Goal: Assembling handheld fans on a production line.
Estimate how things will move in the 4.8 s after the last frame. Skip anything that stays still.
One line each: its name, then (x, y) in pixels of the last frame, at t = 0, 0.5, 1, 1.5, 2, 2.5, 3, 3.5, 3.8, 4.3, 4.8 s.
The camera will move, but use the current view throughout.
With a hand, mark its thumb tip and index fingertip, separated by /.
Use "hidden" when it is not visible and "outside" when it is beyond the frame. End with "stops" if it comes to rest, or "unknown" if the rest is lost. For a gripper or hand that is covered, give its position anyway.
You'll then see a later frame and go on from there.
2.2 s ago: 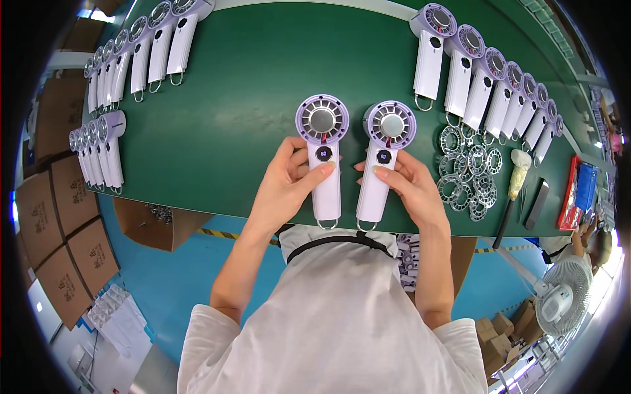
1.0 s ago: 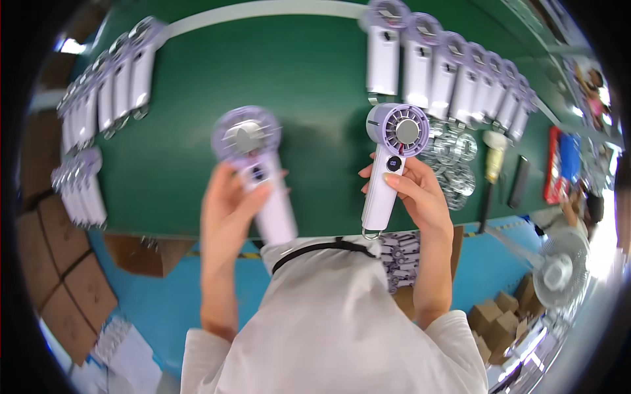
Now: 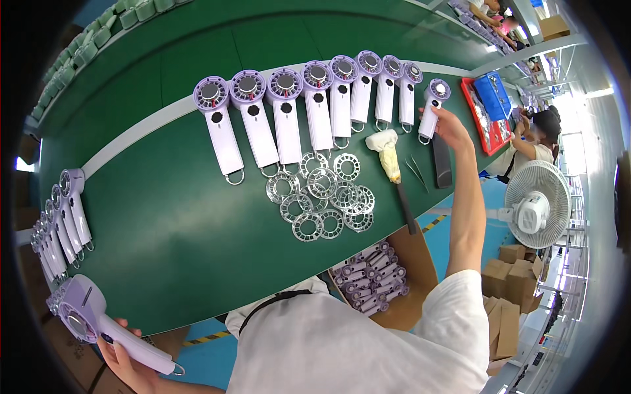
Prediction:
lilac handheld fan: (110, 331) (122, 309) outside (110, 326) (165, 269) (160, 258) (158, 266) (178, 274) (174, 293) (177, 302) (186, 299)
lilac handheld fan: (432, 108) (433, 104) (417, 103) stops
metal tweezers: (416, 172) (416, 172) (416, 172) (416, 171) (432, 174) (333, 200) (264, 256) (233, 264) (237, 261) (222, 285) (180, 338)
left hand: (112, 338)/(97, 315) (128, 331)/(107, 300) unknown
right hand: (433, 106)/(424, 106) (436, 97)/(427, 97) (439, 120)/(440, 118) (418, 173)/(424, 170) (441, 167)/(443, 164) (356, 188)/(346, 174) (270, 257)/(265, 245) (258, 250)/(245, 237) (248, 251)/(241, 237) (238, 262)/(232, 249) (189, 301)/(170, 302)

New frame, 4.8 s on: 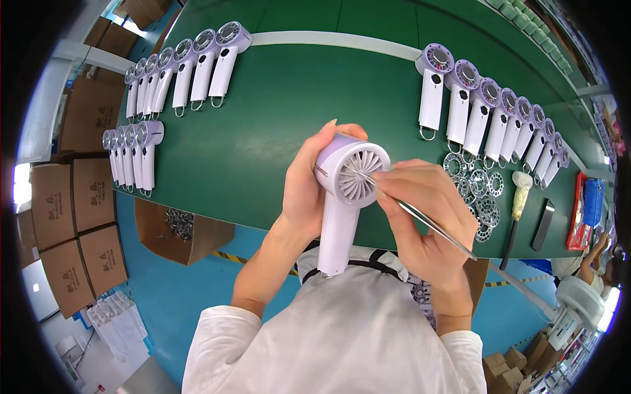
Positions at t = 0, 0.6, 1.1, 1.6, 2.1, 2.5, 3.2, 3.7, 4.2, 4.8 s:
lilac handheld fan: (344, 200) (346, 197) (347, 202) (348, 208) (357, 216) (365, 227) (362, 223) (341, 210) stops
metal tweezers: (422, 217) (405, 234) (395, 236) (394, 216) (426, 224) (434, 233) (417, 227) (464, 204) (418, 195) (419, 199)
left hand: (326, 122)/(362, 136) (326, 127)/(357, 134) (332, 140)/(356, 144) (342, 139)/(365, 149) (361, 141)/(382, 156) (373, 158)/(393, 171) (372, 154)/(392, 170) (337, 138)/(368, 156) (331, 131)/(363, 150) (332, 133)/(367, 152)
right hand: (378, 199)/(384, 183) (364, 208)/(368, 187) (370, 201)/(366, 189) (371, 193)/(362, 179) (382, 202)/(371, 181) (392, 203)/(383, 188) (383, 203)/(373, 185) (458, 186)/(453, 166) (407, 189)/(409, 177) (409, 192)/(409, 188)

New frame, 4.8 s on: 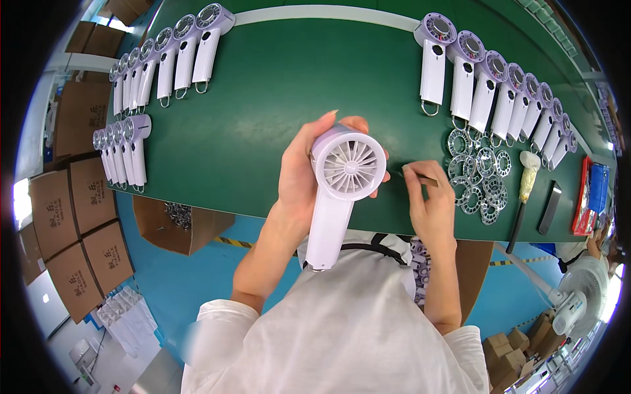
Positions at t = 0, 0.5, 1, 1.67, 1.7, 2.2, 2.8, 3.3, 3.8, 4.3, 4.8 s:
lilac handheld fan: (338, 197) (349, 196) (349, 203) (352, 209) (351, 209) (349, 200) (334, 195) (331, 194) (339, 194) (338, 188) (333, 191)
metal tweezers: (422, 178) (471, 200) (442, 172) (441, 160) (441, 161) (438, 171) (458, 182) (437, 175) (429, 176) (444, 184) (451, 203)
left hand: (323, 111)/(362, 131) (329, 113)/(370, 129) (337, 123)/(372, 136) (349, 132)/(378, 146) (349, 132)/(378, 145) (342, 121)/(371, 136) (318, 111)/(354, 130) (317, 110)/(354, 129) (324, 110)/(362, 127) (317, 112)/(354, 123) (309, 113)/(344, 123)
right hand: (412, 172)/(412, 168) (460, 174)/(436, 112) (415, 148)/(388, 113) (414, 145)/(387, 130) (413, 144)/(386, 130) (414, 149)/(388, 128) (450, 160)/(441, 137) (423, 160)/(420, 146) (416, 162)/(410, 151) (446, 168)/(427, 153) (455, 193)/(439, 155)

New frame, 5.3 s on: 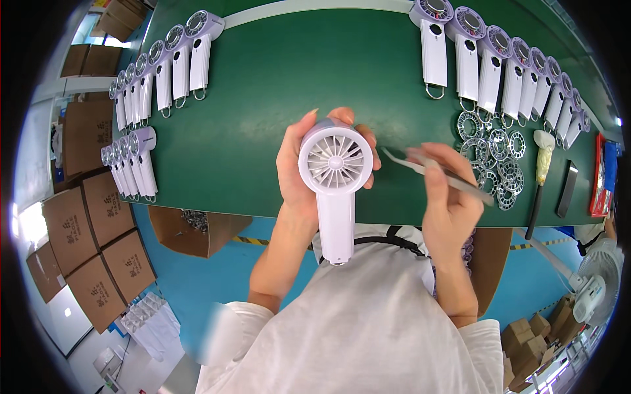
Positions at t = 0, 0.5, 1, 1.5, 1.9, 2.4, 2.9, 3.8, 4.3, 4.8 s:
lilac handheld fan: (335, 189) (319, 166) (363, 161) (373, 169) (375, 172) (373, 175) (382, 165) (391, 125) (474, 129) (584, 151)
metal tweezers: (437, 174) (424, 140) stops
left hand: (304, 110)/(343, 118) (292, 112)/(316, 112) (391, 163)/(350, 94) (389, 166)/(373, 103) (389, 171)/(374, 104) (355, 142)/(360, 112) (352, 143)/(349, 107) (394, 168)/(371, 122) (455, 176)/(461, 130) unknown
right hand: (425, 162)/(427, 145) (427, 135)/(442, 124) (357, 174)/(352, 151) (369, 185)/(363, 165) (371, 187)/(362, 167) (366, 186)/(354, 166) (373, 176)/(362, 154) (384, 135)/(372, 114) (464, 139)/(474, 120) (581, 152)/(583, 159)

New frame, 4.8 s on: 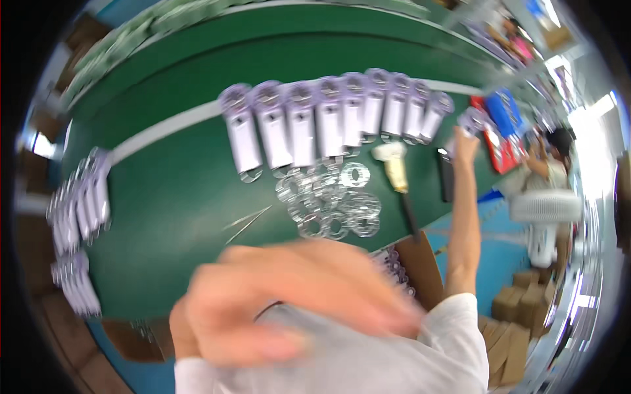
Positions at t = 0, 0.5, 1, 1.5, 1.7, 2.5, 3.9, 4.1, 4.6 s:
lilac handheld fan: (465, 131) (449, 122) (458, 121) (447, 120) stops
lilac handheld fan: (242, 131) (242, 131) (242, 131) (242, 131) (242, 131) (243, 128) (219, 247) (218, 246) (227, 249)
metal tweezers: (246, 223) (246, 223) (246, 223) (250, 228) (283, 237) (436, 209) hidden hidden hidden
chrome grille ring: (314, 225) (314, 225) (314, 225) (314, 225) (314, 225) (314, 225) (293, 228) (282, 233) (258, 247)
right hand: (462, 134)/(468, 138) (445, 118)/(451, 127) (450, 115)/(455, 124) (388, 200)/(383, 198) (312, 230)/(301, 219) (434, 203)/(434, 199) (303, 241)/(301, 228) (289, 239)/(287, 224) (258, 237)/(239, 209)

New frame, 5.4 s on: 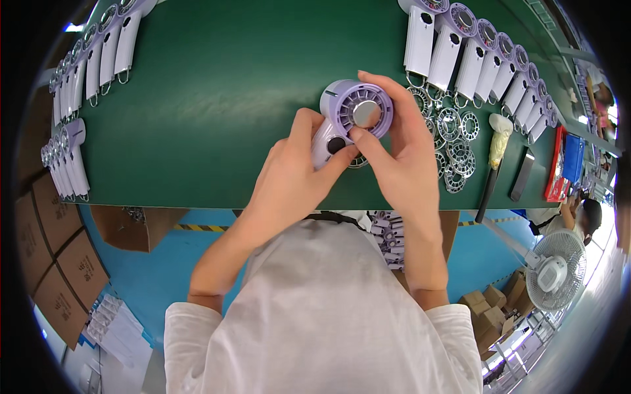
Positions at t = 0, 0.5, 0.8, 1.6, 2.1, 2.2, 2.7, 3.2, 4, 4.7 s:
lilac handheld fan: (338, 141) (335, 143) (337, 144) (288, 137) (306, 152) (309, 155) (311, 158) (310, 163) (344, 147) (321, 126)
chrome grille ring: (358, 158) (358, 158) (358, 158) (389, 154) (352, 134) (348, 139) (354, 140) (356, 144) (345, 127) (360, 115)
mallet with tape-wrapped head: (493, 165) (493, 165) (493, 165) (493, 165) (493, 165) (493, 165) (493, 165) (493, 165) (492, 166) (457, 158)
left hand: (354, 152)/(326, 132) (354, 154)/(329, 131) (354, 151)/(326, 136) (317, 137)/(295, 128) (340, 164)/(309, 141) (341, 169)/(312, 144) (347, 168)/(316, 146) (333, 148)/(318, 154) (330, 136)/(318, 142) (343, 128)/(320, 134)
right hand: (360, 133)/(372, 79) (361, 138)/(371, 76) (358, 133)/(369, 75) (387, 140)/(386, 125) (350, 122)/(349, 106) (344, 124)/(340, 108) (350, 131)/(339, 114) (360, 134)/(359, 70) (488, 171)/(497, 172) (451, 186)/(456, 162)

